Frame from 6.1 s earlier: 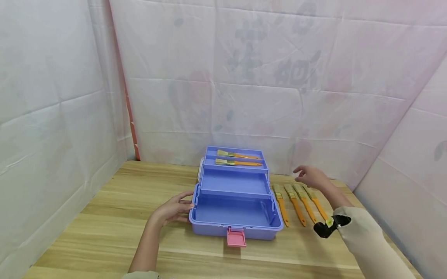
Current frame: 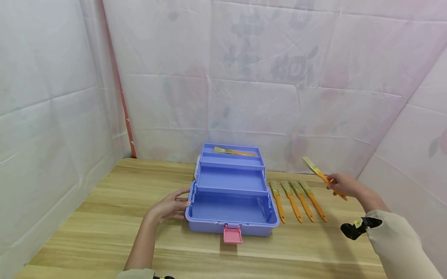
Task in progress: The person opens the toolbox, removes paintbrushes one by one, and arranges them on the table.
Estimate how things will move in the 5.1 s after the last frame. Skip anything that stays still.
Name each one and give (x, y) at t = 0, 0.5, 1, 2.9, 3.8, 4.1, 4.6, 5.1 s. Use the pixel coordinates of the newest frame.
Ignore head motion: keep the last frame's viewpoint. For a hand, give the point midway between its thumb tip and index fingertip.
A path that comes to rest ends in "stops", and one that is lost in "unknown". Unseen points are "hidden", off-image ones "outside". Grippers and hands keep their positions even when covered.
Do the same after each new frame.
orange-handled paintbrush: (324, 177) (327, 183) (328, 187) (327, 200) stops
right hand: (334, 185) (336, 191) (336, 194) (336, 203) (337, 205) (339, 203) (337, 182) (321, 167)

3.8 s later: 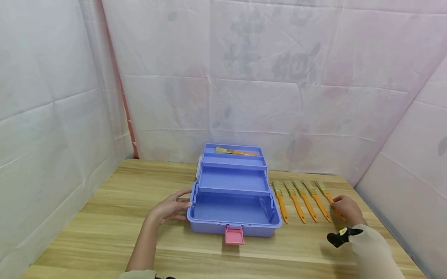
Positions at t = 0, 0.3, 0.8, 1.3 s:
right hand: (341, 206) (344, 203) (341, 182) (325, 166)

